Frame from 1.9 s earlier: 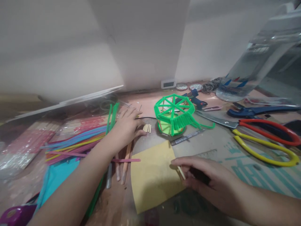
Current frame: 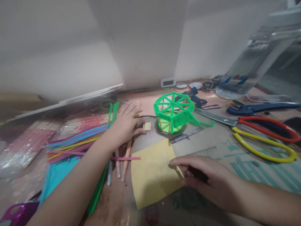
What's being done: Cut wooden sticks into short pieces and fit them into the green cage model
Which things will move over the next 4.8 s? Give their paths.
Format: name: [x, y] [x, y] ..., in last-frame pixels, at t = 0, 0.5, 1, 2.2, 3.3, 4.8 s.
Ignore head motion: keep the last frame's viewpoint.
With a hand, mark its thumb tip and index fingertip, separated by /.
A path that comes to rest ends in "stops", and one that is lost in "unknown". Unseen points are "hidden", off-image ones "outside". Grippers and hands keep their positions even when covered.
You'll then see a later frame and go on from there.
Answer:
short wooden stick piece: [180, 171] [186, 163] hidden [153, 127] stops
left hand: [147, 132]/[146, 122] [181, 165]/[182, 168] [153, 126]/[149, 132] [97, 160]/[96, 152] unknown
right hand: [186, 176]/[171, 166] [188, 170]/[177, 155] [181, 166]/[171, 154] [185, 165]/[175, 151] unknown

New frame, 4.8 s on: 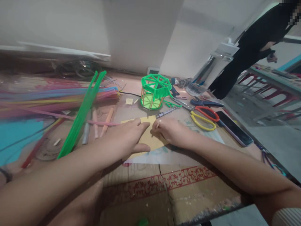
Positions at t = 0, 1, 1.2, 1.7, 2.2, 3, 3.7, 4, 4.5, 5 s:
long wooden stick: [157, 127] [154, 137] [154, 136] [153, 140] [177, 114] [162, 114] [167, 141] [168, 152] [168, 153] [165, 133]
purple pen: [167, 112] [167, 112] [167, 112] [167, 112] [167, 112] [167, 112] [164, 114] [190, 120] [192, 119] [194, 119]
yellow sandpaper sheet: [147, 134] [147, 134] [147, 134] [147, 134] [147, 134] [147, 134] [125, 135] [119, 135] stops
left hand: [148, 149]/[149, 131] [149, 147]/[147, 132] [149, 148]/[147, 133] [149, 148]/[148, 132] [146, 132]/[144, 132] [152, 125]/[146, 132] unknown
right hand: [154, 138]/[153, 141] [154, 140]/[151, 144] [154, 139]/[152, 142] [155, 139]/[153, 142] [176, 115]/[174, 124] [174, 116]/[174, 113] [174, 113]/[169, 111] [177, 117]/[175, 116] [178, 115]/[174, 113] [181, 115]/[176, 113]

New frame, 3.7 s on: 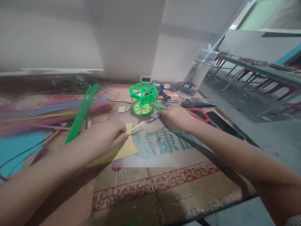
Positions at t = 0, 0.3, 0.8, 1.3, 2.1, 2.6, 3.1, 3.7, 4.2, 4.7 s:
long wooden stick: [154, 144] [156, 153] [157, 155] [153, 136] [153, 130] [151, 129] [148, 130] [146, 131] [148, 130] [154, 130]
purple pen: [156, 118] [178, 122] [177, 122] [178, 122] [168, 127] [168, 133] [165, 135] [164, 135] [164, 136] [177, 127]
right hand: [164, 116]/[160, 115] [165, 120]/[163, 119] [165, 118]/[161, 116] [167, 118]/[163, 116] [159, 128]/[158, 127] [158, 134]/[156, 132] [158, 134]/[155, 137] [157, 133]/[156, 138] [158, 134]/[156, 139] [165, 125]/[158, 121]

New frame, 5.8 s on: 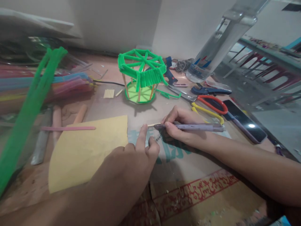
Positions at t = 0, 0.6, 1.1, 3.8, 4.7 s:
long wooden stick: [153, 125] [153, 125] [152, 125] hidden [196, 96]
purple pen: [191, 127] [191, 128] [190, 128] hidden [207, 132]
red and yellow scissors: [204, 106] [204, 106] [204, 106] [234, 166] hidden
left hand: [143, 153]/[152, 141] [141, 152]/[152, 141] [136, 153]/[150, 141] unknown
right hand: [164, 125]/[170, 127] [163, 126]/[170, 127] [163, 126]/[170, 127] [200, 185]/[185, 132] unknown

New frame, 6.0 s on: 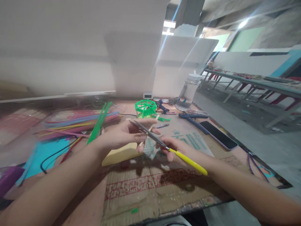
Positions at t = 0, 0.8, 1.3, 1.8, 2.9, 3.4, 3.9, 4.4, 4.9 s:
short wooden stick piece: hidden hidden hidden hidden [140, 135] [142, 140] [142, 146] [141, 152] [141, 148]
red and yellow scissors: [172, 151] [168, 154] [184, 128] [184, 130] [188, 129] stops
left hand: [149, 137]/[157, 122] [152, 146]/[161, 130] [120, 135]/[130, 129] unknown
right hand: [165, 159]/[155, 150] [160, 167]/[153, 154] [178, 126]/[181, 120] [182, 128]/[183, 122] [138, 132]/[141, 135] [141, 144]/[141, 147] [144, 146]/[143, 148] stops

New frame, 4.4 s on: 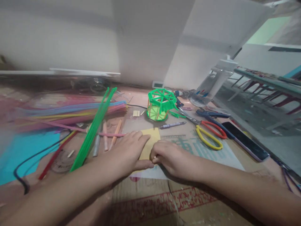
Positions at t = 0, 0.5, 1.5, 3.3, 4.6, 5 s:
short wooden stick piece: [155, 158] [155, 151] hidden [172, 136] hidden hidden
green cage model: [160, 104] [160, 104] [172, 106] stops
left hand: [152, 163]/[148, 145] [151, 163]/[149, 143] [148, 161]/[148, 138] stops
right hand: [158, 151]/[156, 154] [158, 152]/[156, 155] [182, 111]/[180, 109] [171, 139]/[167, 138] [159, 153]/[158, 156] [164, 153]/[161, 160]

